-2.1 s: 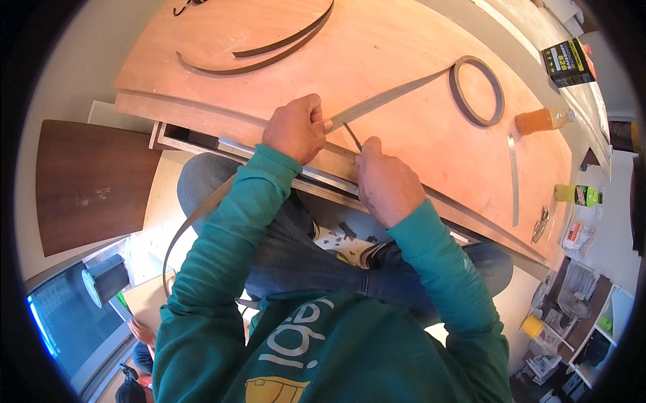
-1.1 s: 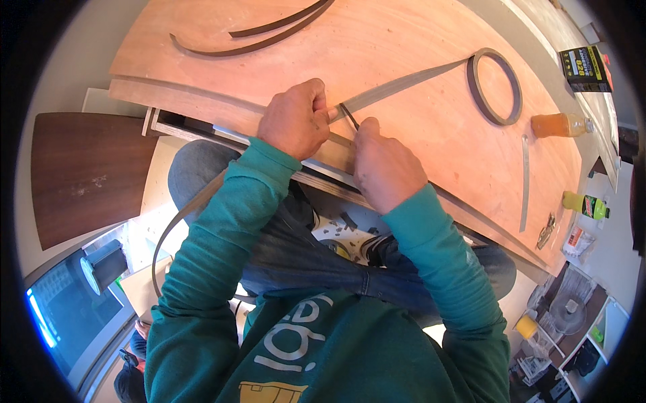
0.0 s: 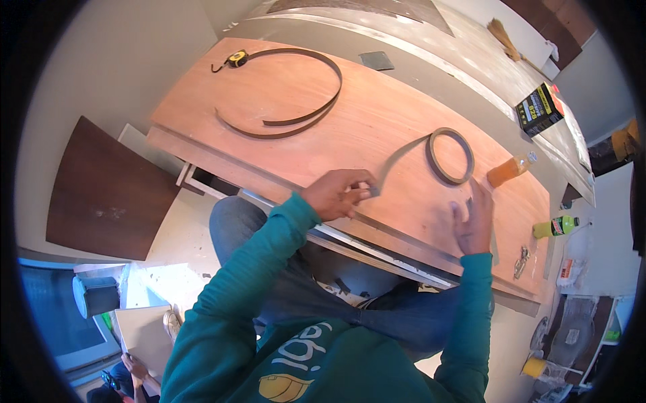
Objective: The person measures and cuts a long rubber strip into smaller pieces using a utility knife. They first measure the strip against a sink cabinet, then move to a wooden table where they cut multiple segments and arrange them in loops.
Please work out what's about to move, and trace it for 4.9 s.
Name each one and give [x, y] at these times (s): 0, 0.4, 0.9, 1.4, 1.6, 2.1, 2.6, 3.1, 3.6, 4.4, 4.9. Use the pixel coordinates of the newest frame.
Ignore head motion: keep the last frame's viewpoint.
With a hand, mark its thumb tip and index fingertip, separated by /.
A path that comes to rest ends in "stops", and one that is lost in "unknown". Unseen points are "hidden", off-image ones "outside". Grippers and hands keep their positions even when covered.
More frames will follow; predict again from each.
utility knife: [470, 214] [486, 231] stops
coiled roll of brown edging strip: [449, 156] [449, 156] [449, 156] [449, 156] [449, 156] [449, 156] [450, 153] [479, 139] [450, 152] [442, 133] [463, 136]
cut brown edging strip: hidden [347, 218] [357, 214] [372, 250] [392, 185] [366, 175] [367, 155] [395, 217] [388, 206] [121, 207] [202, 271]
left hand: [369, 191]/[375, 190] [386, 195]/[386, 203] [429, 64]/[423, 61] [403, 66]/[396, 60] [380, 85]/[375, 75] [377, 115]/[378, 98] [362, 85]/[362, 80] [465, 107]/[470, 117] [410, 126]/[408, 133] [47, 193]/[54, 195] [62, 245]/[78, 243]
right hand: [454, 205]/[470, 181] [402, 200]/[401, 177] [345, 219]/[336, 207] [379, 248]/[356, 219] [418, 212]/[411, 182] [415, 219]/[423, 213] [459, 158]/[461, 157] [465, 94]/[468, 96] [421, 164]/[433, 154] [452, 146]/[448, 143] [456, 146]/[452, 140]

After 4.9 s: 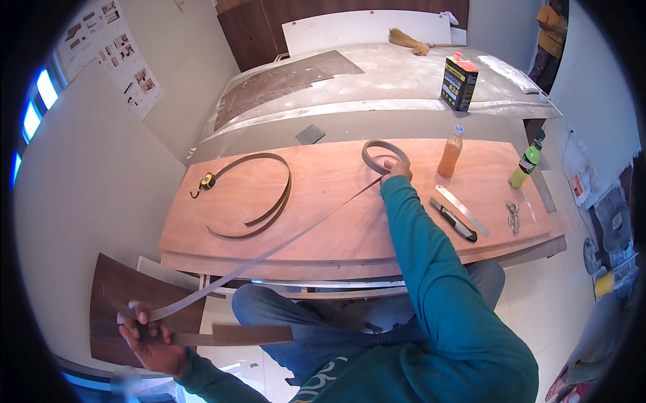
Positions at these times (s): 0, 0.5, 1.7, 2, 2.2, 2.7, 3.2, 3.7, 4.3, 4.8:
coiled roll of brown edging strip: [386, 159] [344, 185] [323, 195] [317, 199] [317, 199] [327, 195] [329, 194] [326, 195] [331, 194] [338, 192]
cut brown edging strip: [232, 335] [297, 292] [328, 248] [313, 265] [304, 268] [305, 281] [316, 292] [318, 297] [321, 297] [273, 308]
left hand: [122, 331]/[134, 330] [196, 269]/[206, 245] [214, 271]/[218, 256] [209, 282]/[222, 267] [201, 285]/[222, 274] [202, 287]/[221, 285] [207, 290]/[214, 283] [205, 290]/[215, 287] [198, 294]/[214, 294] [170, 303]/[190, 295]
right hand: [402, 166]/[398, 163] [426, 158]/[417, 145] [292, 270]/[263, 246] [289, 302]/[256, 287] [275, 304]/[254, 287] [267, 316]/[263, 297] [268, 315]/[280, 307] [272, 315]/[284, 310] [274, 319]/[288, 310] [286, 315]/[290, 309]

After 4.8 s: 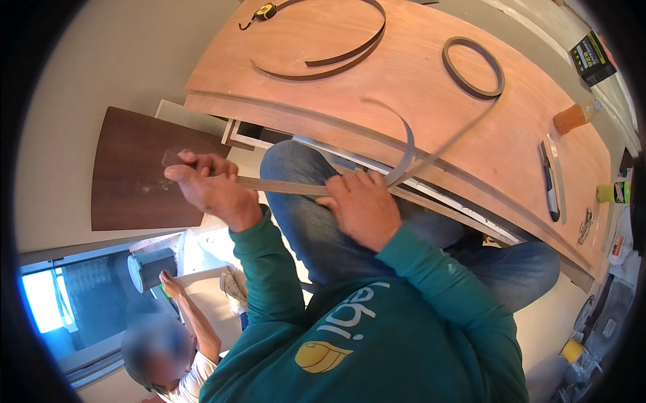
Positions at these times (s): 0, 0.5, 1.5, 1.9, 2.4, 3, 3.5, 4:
utility knife: [549, 182] [549, 182] [549, 182] [549, 182] [549, 182] [549, 182] [549, 180] [533, 160]
coiled roll of brown edging strip: [473, 69] [467, 69] [461, 81] [464, 84] [540, 49] [537, 88] [516, 71] [516, 71]
cut brown edging strip: [318, 189] [311, 187] [344, 99] [335, 111] [224, 167] [196, 165] [314, 82] [315, 104]
left hand: [166, 168]/[199, 153] [134, 190]/[154, 178] [416, 155]/[417, 167] [415, 168]/[414, 177] [320, 161]/[319, 163] [303, 167]/[296, 176] [380, 129]/[378, 134] [387, 133]/[386, 131]
right hand: [330, 200]/[337, 193] [410, 185]/[403, 172] [397, 190]/[392, 180] [452, 143]/[450, 128] [573, 48]/[570, 40] [546, 63]/[540, 67] [548, 161]/[556, 160] [526, 167]/[529, 161]

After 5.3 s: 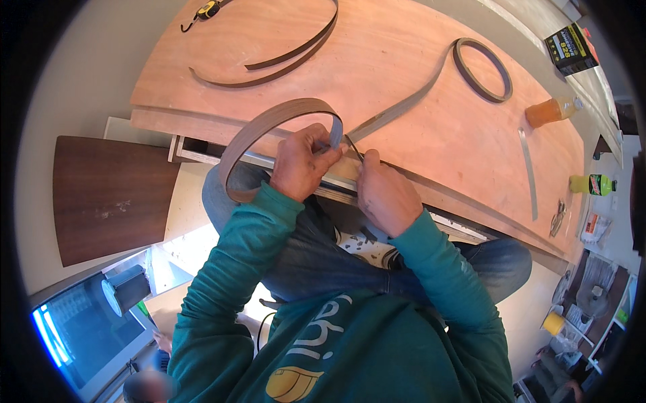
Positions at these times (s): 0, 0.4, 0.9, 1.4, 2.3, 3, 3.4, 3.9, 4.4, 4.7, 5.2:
utility knife: [358, 154] [366, 156] [368, 175] [370, 174] [385, 217] [512, 206] [520, 182] [522, 169] [592, 233] stops
coiled roll of brown edging strip: [482, 71] [483, 72] [483, 73] [486, 73] [486, 78] [499, 86] stops
cut brown edging strip: [252, 131] [254, 124] [254, 121] [256, 128] [261, 130] [291, 150] [202, 102] [165, 63] [424, 106] [387, 133] [203, 197]
cut brown edging strip: hidden hidden hidden hidden hidden hidden [208, 112] [175, 51] [441, 104] [391, 128] [451, 113]
left hand: [343, 148]/[331, 152] [343, 148]/[330, 153] [344, 145]/[328, 149] [342, 148]/[329, 151] [341, 152]/[327, 153] [405, 140]/[403, 141] [279, 153]/[313, 136] [257, 139]/[308, 100] [463, 211]/[465, 195] [441, 204]/[439, 190] [57, 259]/[75, 233]
right hand: [361, 173]/[372, 170] [363, 174]/[373, 170] [370, 185]/[377, 180] [358, 170]/[371, 172] [374, 197]/[383, 189] [418, 144]/[409, 132] [457, 149]/[457, 141] [509, 163]/[523, 156] [401, 216]/[415, 181] [400, 215]/[410, 199] [464, 160]/[454, 152]

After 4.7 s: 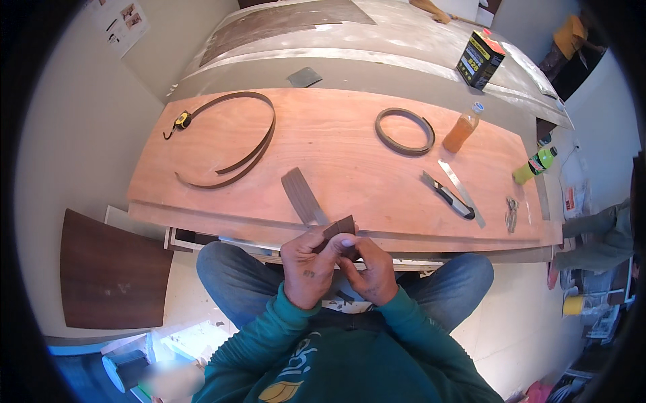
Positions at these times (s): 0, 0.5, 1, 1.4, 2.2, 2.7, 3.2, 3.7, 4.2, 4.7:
coiled roll of brown edging strip: [405, 132] [405, 132] [405, 132] [405, 132] [397, 134] [322, 153] [224, 256] [300, 222] [373, 199] [404, 198]
cut brown edging strip: [308, 201] [196, 256] [118, 295] [185, 277] [207, 182] [147, 156] [133, 125] [80, 109] [130, 255] [73, 323]
cut brown edging strip: [303, 196] [358, 173] [311, 101] [303, 100] stops
left hand: [347, 236]/[351, 229] [86, 281]/[104, 269] [105, 310]/[114, 305] [153, 270]/[161, 289] [195, 253]/[197, 252] [188, 147]/[176, 133] [210, 120]/[205, 117] [84, 196]/[83, 168] [99, 281]/[82, 286] [53, 307]/[52, 292]
right hand: [340, 260]/[343, 245] [381, 204]/[376, 201] [314, 112]/[314, 123] [425, 137]/[437, 141] [409, 112]/[416, 125] [310, 67]/[336, 52] [292, 160]/[296, 145] [300, 183]/[297, 199] [430, 172]/[408, 177] [399, 155]/[396, 148]

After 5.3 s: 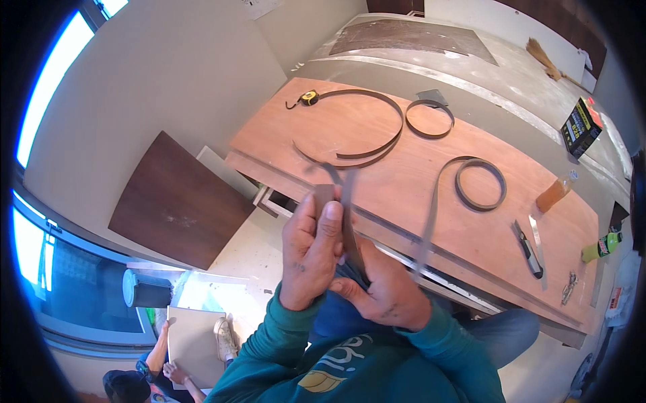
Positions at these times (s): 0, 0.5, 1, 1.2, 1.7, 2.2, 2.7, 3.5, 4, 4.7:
coiled roll of brown edging strip: [479, 184] [477, 186] [483, 185] [483, 185] [489, 187] [489, 190] [489, 187] [483, 187] [471, 185] [462, 184]
cut brown edging strip: [348, 227] [355, 227] [432, 231] [435, 241] [349, 316] [359, 318] [348, 271] [380, 259] [367, 241] [330, 247]
left hand: [328, 202]/[341, 197] [322, 194]/[324, 203] [350, 177]/[367, 178] [339, 180]/[358, 189] [320, 213]/[336, 228] [375, 193]/[389, 195] [317, 172]/[337, 165] [244, 203]/[268, 192] [262, 206]/[282, 199] [272, 204]/[267, 192]
right hand: [334, 279]/[335, 242] [464, 213]/[455, 183] [377, 254]/[364, 216] [372, 254]/[364, 223] [400, 223]/[398, 192] [352, 257]/[388, 210] [341, 286]/[353, 244] [492, 215]/[481, 206] [465, 168]/[458, 170] [381, 195]/[389, 162]

